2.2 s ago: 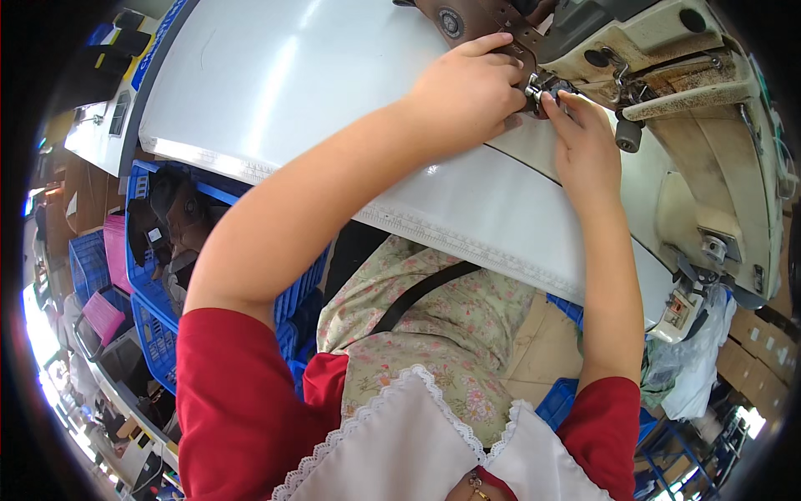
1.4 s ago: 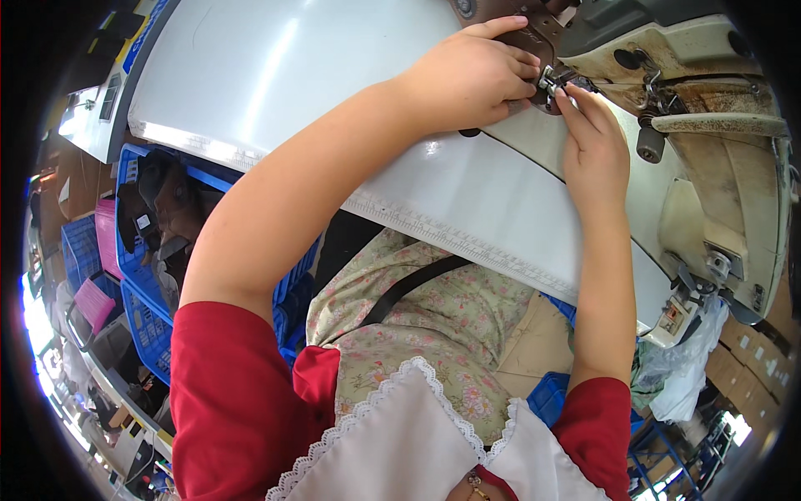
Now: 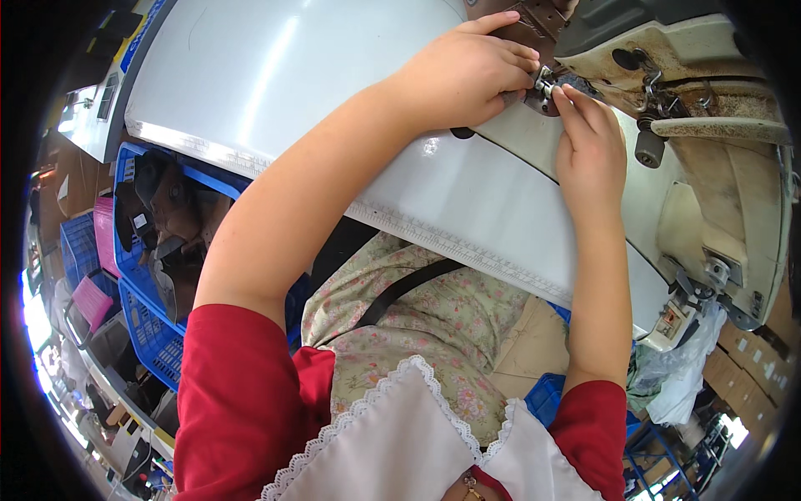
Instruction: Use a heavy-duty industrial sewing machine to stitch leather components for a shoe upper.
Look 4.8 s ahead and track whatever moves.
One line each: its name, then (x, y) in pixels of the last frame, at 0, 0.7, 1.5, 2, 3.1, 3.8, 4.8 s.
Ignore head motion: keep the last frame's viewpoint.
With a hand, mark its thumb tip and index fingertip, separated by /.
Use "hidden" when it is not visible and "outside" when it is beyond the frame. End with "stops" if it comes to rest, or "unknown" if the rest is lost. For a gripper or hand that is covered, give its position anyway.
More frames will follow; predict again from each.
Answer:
brown leather shoe upper with black toe edging: (516, 25) (509, 15) outside outside outside hidden (400, 4)
orange-handled thread snips: (667, 322) (667, 322) (667, 322) (667, 322) (667, 322) (667, 322) (623, 290)
left hand: (509, 89)/(525, 85) (508, 89)/(522, 78) (499, 90)/(521, 83) (493, 91)/(518, 85) (478, 49)/(505, 49) (451, 43)/(489, 39) (460, 80)/(487, 44)
right hand: (569, 121)/(557, 95) (562, 122)/(552, 93) (560, 123)/(551, 93) (560, 122)/(553, 98) (761, 300)/(759, 295) (699, 305)/(704, 297) (639, 290)/(624, 290)

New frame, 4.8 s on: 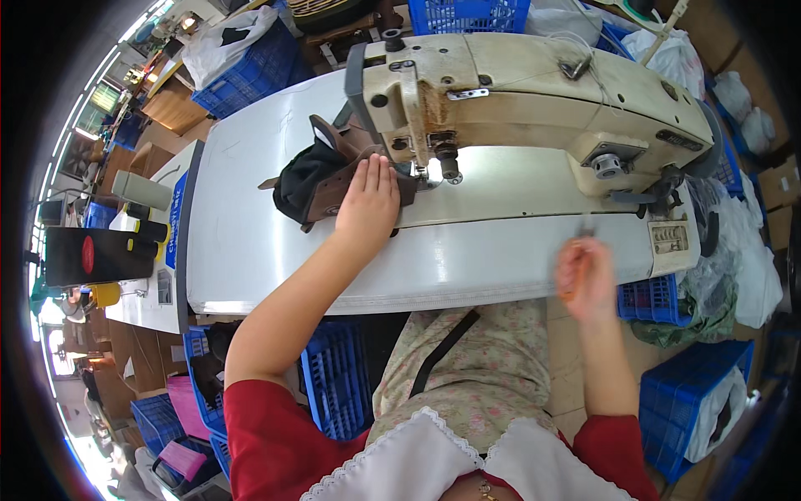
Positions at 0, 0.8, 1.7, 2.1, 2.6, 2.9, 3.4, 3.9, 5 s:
brown leather shoe upper with black toe edging: (328, 178) (352, 161) (297, 208) (258, 209) (283, 264) (278, 275) (271, 284) (273, 288) (250, 317)
orange-handled thread snips: (583, 250) (458, 169) (368, 218) (388, 229) (406, 259) (397, 294) (399, 305) (389, 320) (387, 325)
left hand: (387, 201)/(387, 169) (398, 196)/(394, 164) (325, 254)/(321, 220) (266, 260)/(254, 222) (215, 316)/(211, 277) (208, 339)/(201, 293) (202, 356)/(192, 307) (203, 361)/(192, 309) (203, 353)/(207, 312)
right hand: (584, 239)/(574, 249) (414, 169)/(421, 143) (377, 223)/(363, 209) (393, 238)/(377, 204) (403, 276)/(396, 228) (408, 310)/(392, 276) (416, 317)/(395, 294) (406, 333)/(382, 312) (389, 346)/(369, 311)

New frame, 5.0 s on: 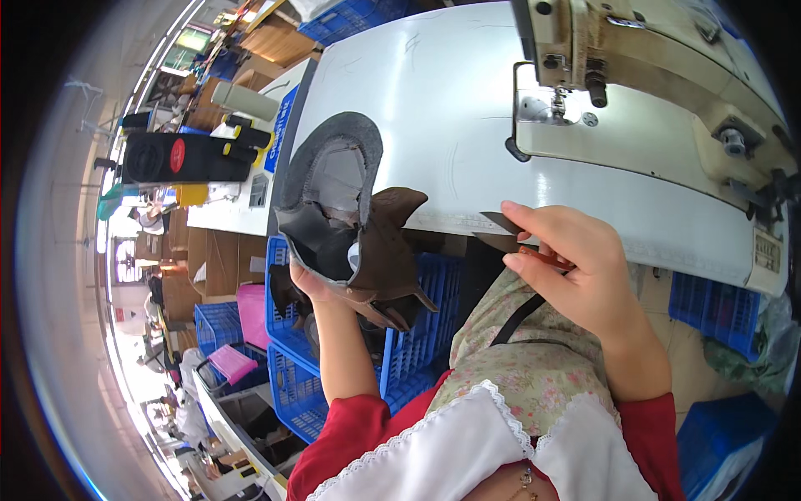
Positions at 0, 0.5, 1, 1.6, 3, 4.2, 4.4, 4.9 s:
brown leather shoe upper with black toe edging: (348, 225) (248, 313) (280, 338) (300, 333) stops
orange-handled thread snips: (516, 238) (574, 178) (568, 164) (536, 101) (759, 226) (766, 252) stops
brown leather shoe upper with labelled tongue: hidden hidden hidden hidden (453, 379) (583, 365) (586, 361) (598, 365)
left hand: (290, 249)/(306, 208) (235, 329)/(229, 322) (296, 340)/(289, 334) (509, 450)/(510, 448) (434, 428)/(427, 421) (587, 360)/(604, 317) (555, 344)/(552, 283) (592, 386)/(589, 316)
right hand: (514, 261)/(506, 213) (565, 189)/(567, 161) (563, 174)/(562, 149) (526, 102)/(520, 82) (760, 227)/(761, 212) (597, 356)/(596, 344) (603, 360)/(598, 343) (598, 377)/(590, 362)

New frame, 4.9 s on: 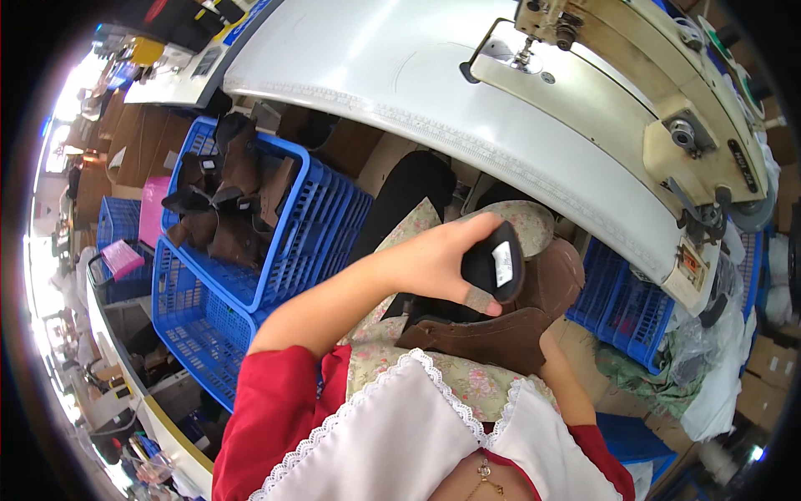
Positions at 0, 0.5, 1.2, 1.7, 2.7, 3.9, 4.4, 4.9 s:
brown leather shoe upper with labelled tongue: (501, 301) (490, 288) (465, 291) (474, 285) (499, 270) (542, 228) (526, 211) (515, 239)
black curved strip: hidden hidden hidden hidden (723, 232) (675, 278) (633, 246) hidden
left hand: (495, 313)/(501, 238) (495, 302)/(511, 233) (484, 305)/(498, 249) (458, 264)/(462, 221) (490, 257)/(487, 215) (505, 257)/(524, 187) (497, 278)/(513, 273) (485, 301)/(501, 297)
right hand: (497, 320)/(489, 304) (451, 346)/(439, 334) (419, 355)/(405, 348) (721, 256)/(714, 256) (719, 231)/(725, 235) (671, 293)/(674, 279) (626, 274)/(643, 245) (553, 269)/(553, 235)

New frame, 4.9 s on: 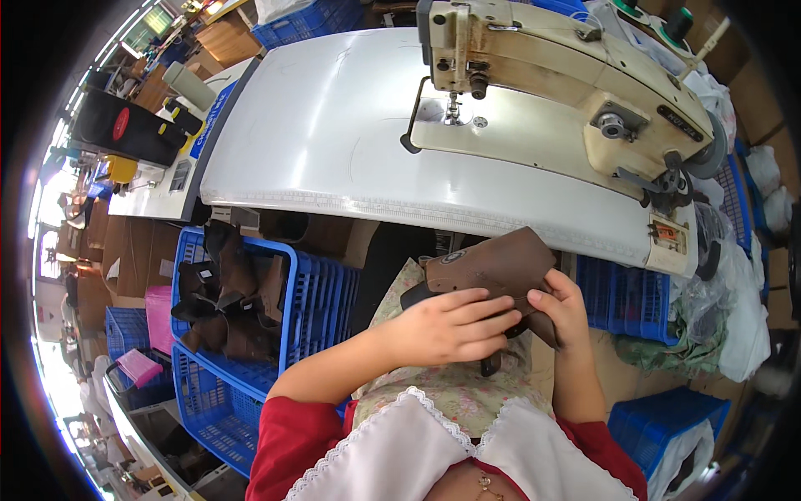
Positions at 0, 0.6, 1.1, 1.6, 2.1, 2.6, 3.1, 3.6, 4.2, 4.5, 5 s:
brown leather shoe upper with labelled tongue: (488, 282) (557, 244) (548, 263) (415, 306) (421, 279) (416, 189) (400, 193) (407, 186) (413, 187) (405, 190) (408, 192)
black curved strip: hidden hidden hidden hidden (599, 254) (542, 193) (487, 163) (484, 172) (491, 188) (481, 184) (494, 189)
left hand: (476, 342)/(488, 335) (361, 343)/(357, 349) (362, 298)/(358, 297) (392, 279)/(434, 229) (405, 270)/(425, 199) (406, 132)/(419, 152) (419, 131)/(424, 159) (425, 161)/(424, 161) (442, 164)/(423, 155) (434, 158)/(435, 135) (434, 155)/(422, 137)
right hand: (529, 296)/(523, 266) (632, 230)/(603, 205) (623, 264)/(604, 221) (463, 318)/(446, 291) (609, 257)/(596, 232) (541, 204)/(545, 178) (488, 175)/(493, 149) (494, 168)/(498, 148) (483, 175)/(489, 163) (467, 172)/(471, 171) (479, 149)/(482, 161)

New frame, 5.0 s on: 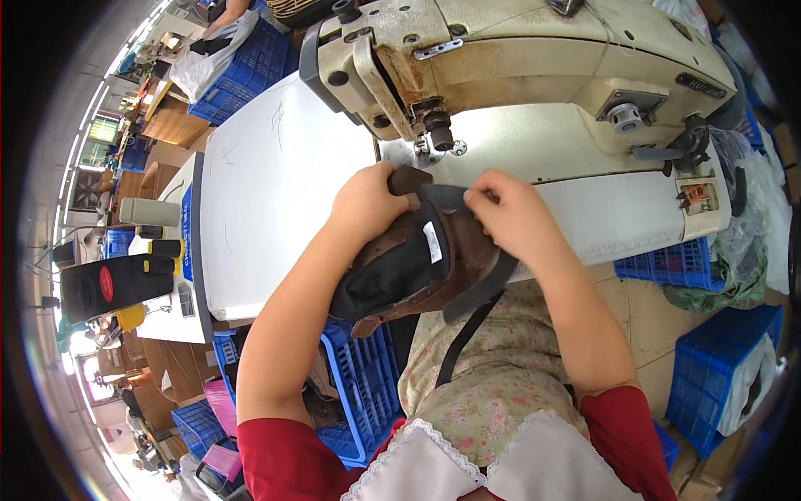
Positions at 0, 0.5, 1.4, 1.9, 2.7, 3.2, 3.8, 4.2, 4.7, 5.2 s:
brown leather shoe upper with labelled tongue: (407, 257) (407, 257) (394, 257) (394, 257) (394, 257) (400, 240) (395, 238) (378, 237) stops
black curved strip: (498, 232) (496, 232) (468, 284) (465, 282) (457, 285) (463, 266) (457, 248) (439, 248) (446, 248) (450, 245)
left hand: (417, 205)/(396, 185) (411, 201)/(393, 189) (401, 184)/(394, 182) (399, 183)/(389, 181) (401, 184)/(388, 182) (396, 167)/(387, 165) (388, 154)/(373, 155) (374, 159)/(368, 154) (374, 167)/(370, 150) (374, 160)/(372, 155)
right hand: (465, 190)/(474, 199) (461, 204)/(467, 205) (454, 190)/(462, 192) (452, 186)/(465, 189) (448, 191)/(456, 195) (452, 167)/(455, 161) (448, 141)/(446, 139) (435, 147)/(433, 144) (441, 141)/(440, 138) (449, 142)/(446, 138)

